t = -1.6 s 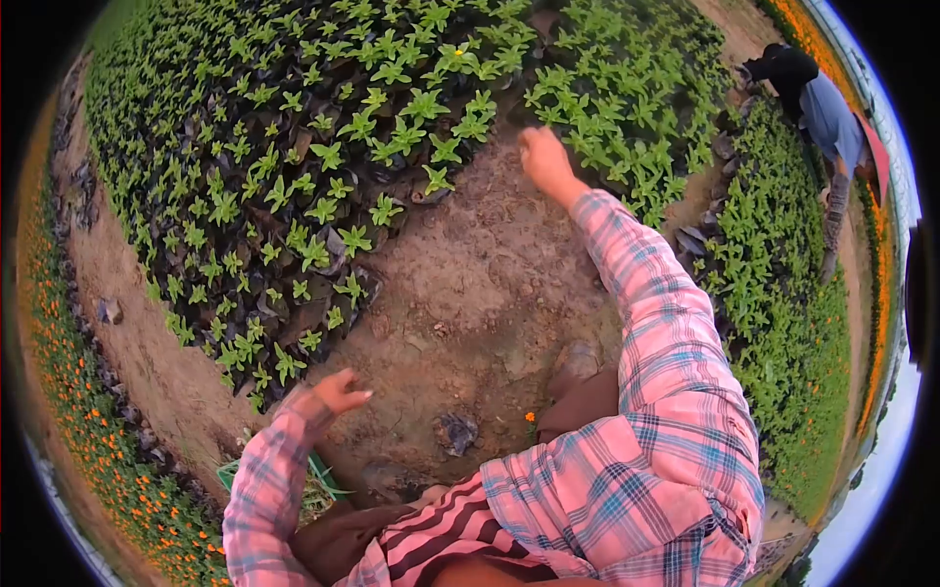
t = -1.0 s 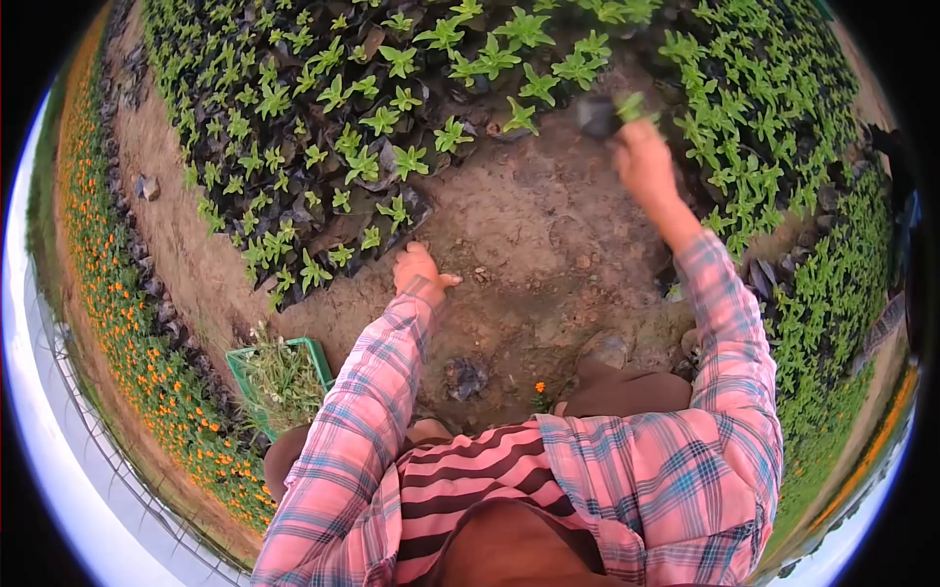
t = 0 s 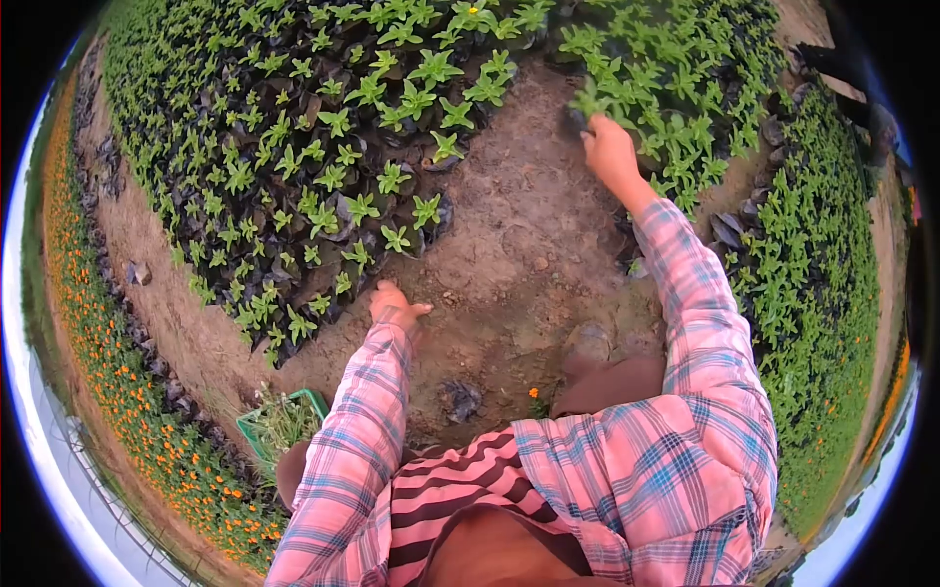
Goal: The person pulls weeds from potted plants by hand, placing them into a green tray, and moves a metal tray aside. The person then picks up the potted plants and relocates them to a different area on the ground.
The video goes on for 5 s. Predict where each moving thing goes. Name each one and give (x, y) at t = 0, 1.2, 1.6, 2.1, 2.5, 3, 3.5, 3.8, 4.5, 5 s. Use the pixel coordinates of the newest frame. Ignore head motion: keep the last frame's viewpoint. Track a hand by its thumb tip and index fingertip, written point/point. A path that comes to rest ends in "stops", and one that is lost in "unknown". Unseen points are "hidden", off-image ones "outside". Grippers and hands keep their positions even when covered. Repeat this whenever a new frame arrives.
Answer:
leafy seedlings in black bag pots: (585, 109) (547, 120) (546, 118) (546, 118) (540, 120) (537, 111) stops
small seedlings in black bag pots: hidden (604, 39) (596, 40) (573, 38) (560, 57) stops
seedling in black bag pot: hidden hidden hidden hidden hidden outside (593, 2) (579, 13) stops
small seedlings in black bag pots: hidden hidden hidden hidden hidden hidden hidden hidden outside (548, 196)
right hand: (584, 134)/(591, 125) (556, 148)/(549, 140) (605, 50)/(617, 43) (580, 45)/(585, 47) (569, 106)/(572, 120) (603, 22)/(606, 9) (611, 23)/(613, 19) (598, 35)/(593, 32) (622, 27)/(628, 28) (573, 190)/(574, 180)

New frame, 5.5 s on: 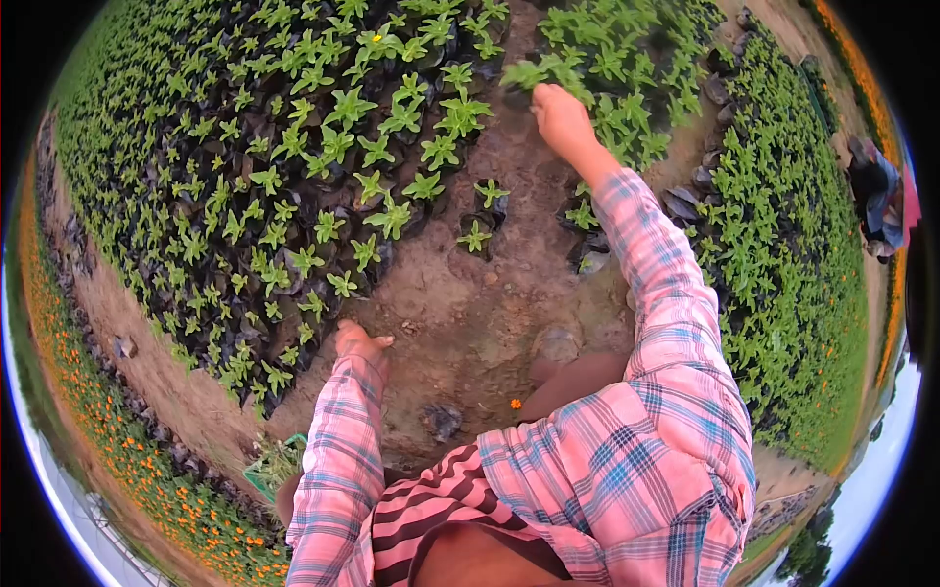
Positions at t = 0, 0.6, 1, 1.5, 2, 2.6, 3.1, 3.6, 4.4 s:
leafy seedlings in black bag pots: (535, 76) (505, 146) (505, 146) (505, 146) (505, 146) (505, 146) (505, 146) (505, 146) hidden
seedling in black bag pot: hidden (560, 71) (566, 60) (549, 48) (531, 90) (531, 90) (531, 90) (531, 90) hidden
seedling in black bag pot: hidden hidden hidden hidden (560, 23) (560, 24) (546, 13) (537, 33) hidden
seedling in black bag pot: hidden hidden hidden hidden hidden hidden hidden (564, 14) (368, 260)
left hand: (391, 342)/(346, 327) (391, 341)/(342, 326) (390, 343)/(342, 327) (388, 344)/(343, 333) (392, 343)/(342, 328) (390, 347)/(341, 331) (390, 348)/(341, 333) (393, 344)/(344, 331) (364, 394)/(356, 375)
right hand: (540, 107)/(537, 100) (568, 91)/(569, 86) (537, 81)/(551, 56) (543, 60)/(549, 64) (553, 51)/(560, 43) (550, 40)/(551, 41) (537, 19)/(539, 18) (563, 30)/(563, 32) (390, 262)/(395, 257)

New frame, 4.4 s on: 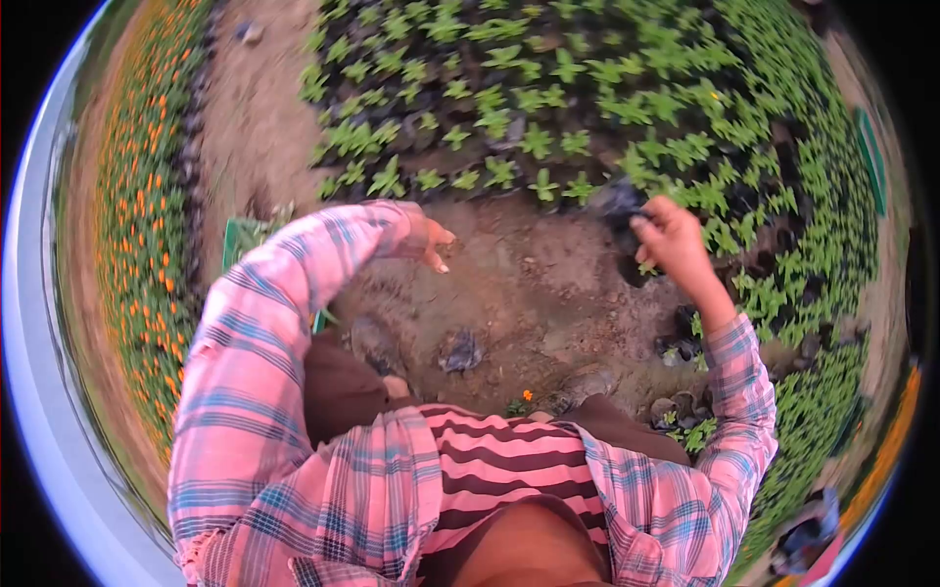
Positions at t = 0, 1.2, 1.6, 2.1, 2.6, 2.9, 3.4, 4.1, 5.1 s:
small seedlings in black bag pots: (644, 263) (644, 263) (644, 263) (644, 263) (644, 263) (644, 263) (601, 249) (515, 216) (515, 216)
small seedlings in black bag pots: hidden (692, 326) (693, 323) (483, 254) (437, 221) stops
leafy seedlings in black bag pots: hidden hidden hidden hidden hidden hidden hidden (709, 318) (570, 242)
left hand: (442, 272)/(445, 252) (436, 297)/(445, 300) (443, 306)/(451, 306) (440, 331)/(448, 328) (424, 249)/(432, 254) (424, 250)/(433, 256) (428, 250)/(436, 253) (435, 271)/(447, 274) (431, 290)/(435, 275)
right hand: (636, 222)/(638, 223) (670, 335)/(680, 339) (674, 328)/(682, 334) (484, 276)/(491, 268) (498, 254)/(497, 240) (658, 274)/(668, 273) (607, 257)/(606, 262) (688, 322)/(705, 333) (590, 276)/(586, 263)

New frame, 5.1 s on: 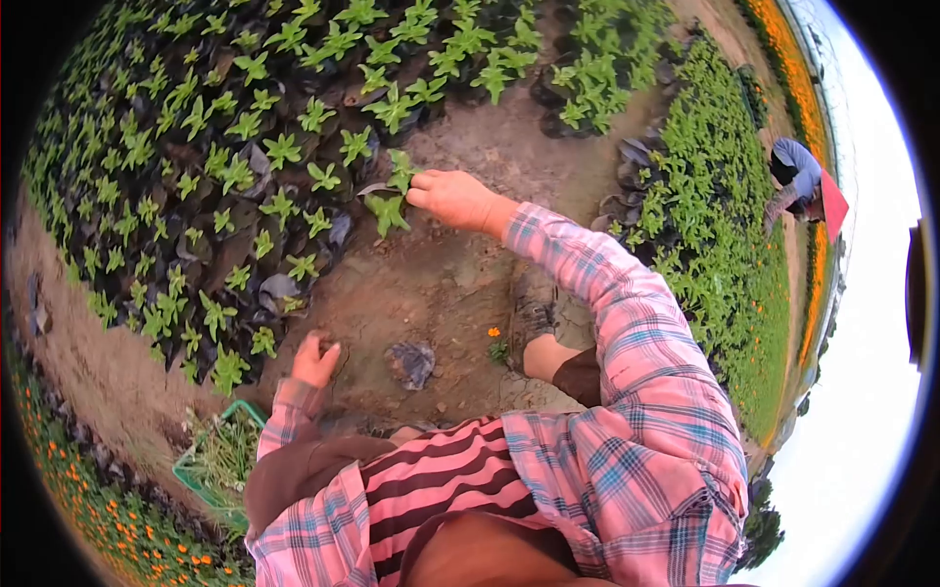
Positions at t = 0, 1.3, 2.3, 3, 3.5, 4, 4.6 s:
gray mesh tray: hidden hidden outside (455, 556) outside outside outside
dark gray mesh tray: hidden hidden (388, 553) (388, 553) (433, 555) outside (495, 575)
left hand: (338, 349)/(328, 335) (331, 356)/(317, 341) (417, 529)/(415, 540) (495, 477)/(498, 475) (524, 512)/(521, 519) outside (475, 532)/(484, 540)
right hand: (434, 202)/(420, 196) (471, 148)/(458, 135) (354, 331)/(344, 340) (354, 334)/(346, 343) (358, 331)/(347, 336) stops

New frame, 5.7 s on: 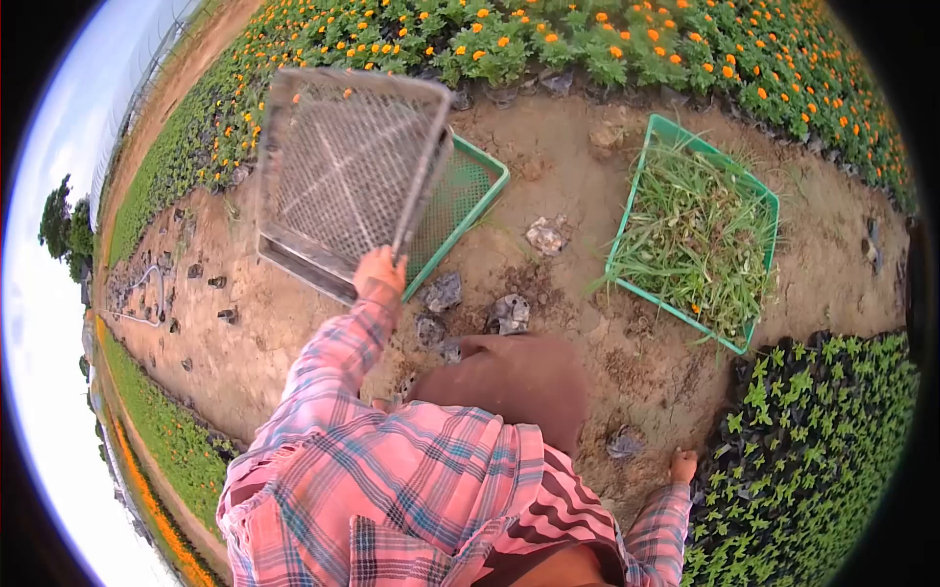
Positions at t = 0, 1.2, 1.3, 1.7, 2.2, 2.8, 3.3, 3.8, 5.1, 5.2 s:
green plastic tray of weeds: (693, 235) (693, 235) (693, 235) (702, 245) (556, 233) (547, 277) stops
gray mesh tray: (352, 169) (372, 327) (372, 327) hidden hidden hidden hidden hidden hidden hidden
seedlings in black bag pots: hidden hidden hidden hidden hidden outside outside (701, 463) (715, 387) (715, 387)
left hand: (407, 259)/(389, 256) (407, 294)/(400, 280) (402, 213)/(398, 203) (615, 207)/(612, 199) (540, 247)/(543, 234) (631, 353)/(644, 341) (622, 446)/(649, 457) (605, 425)/(622, 435) (635, 432)/(646, 415) (627, 439)/(639, 421)
right hand: (677, 447)/(680, 457) (707, 360)/(700, 361) (714, 351)/(705, 351) (711, 325)/(703, 328) (604, 375)/(604, 380) outside outside (685, 475)/(688, 478) outside outside

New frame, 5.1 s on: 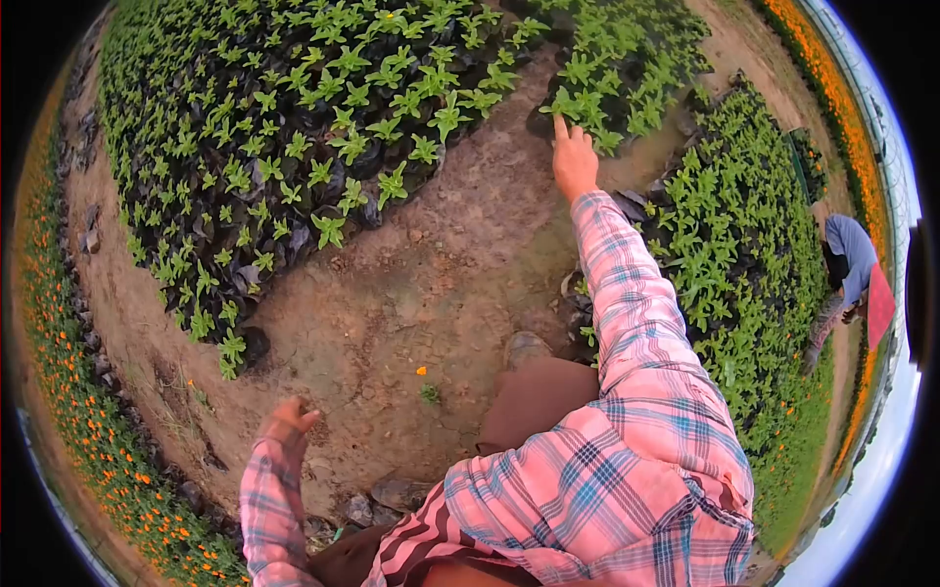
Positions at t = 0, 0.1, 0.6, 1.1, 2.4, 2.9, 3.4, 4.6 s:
seedlings in black bag pots: (555, 114) (555, 114) (538, 129) (310, 308) (291, 295) (291, 295) (291, 295) hidden
leafy seedlings in black bag pots: hidden hidden hidden hidden (580, 119) (402, 233) (344, 274) (344, 274)
seedling in black bag pot: hidden hidden hidden hidden hidden hidden (562, 90) (411, 221)
left hand: (317, 411)/(305, 403) (333, 396)/(318, 391) (346, 377)/(320, 375) (350, 373)/(321, 376) (342, 347)/(339, 354) (332, 302)/(330, 308) (378, 344)/(327, 336) (382, 339)/(326, 335)
right hand: (558, 145)/(561, 118) (557, 141)/(558, 124) (552, 154)/(547, 149) (335, 309)/(329, 304) (575, 136)/(582, 136) (416, 263)/(417, 254) (503, 143)/(507, 133) (447, 218)/(462, 228)

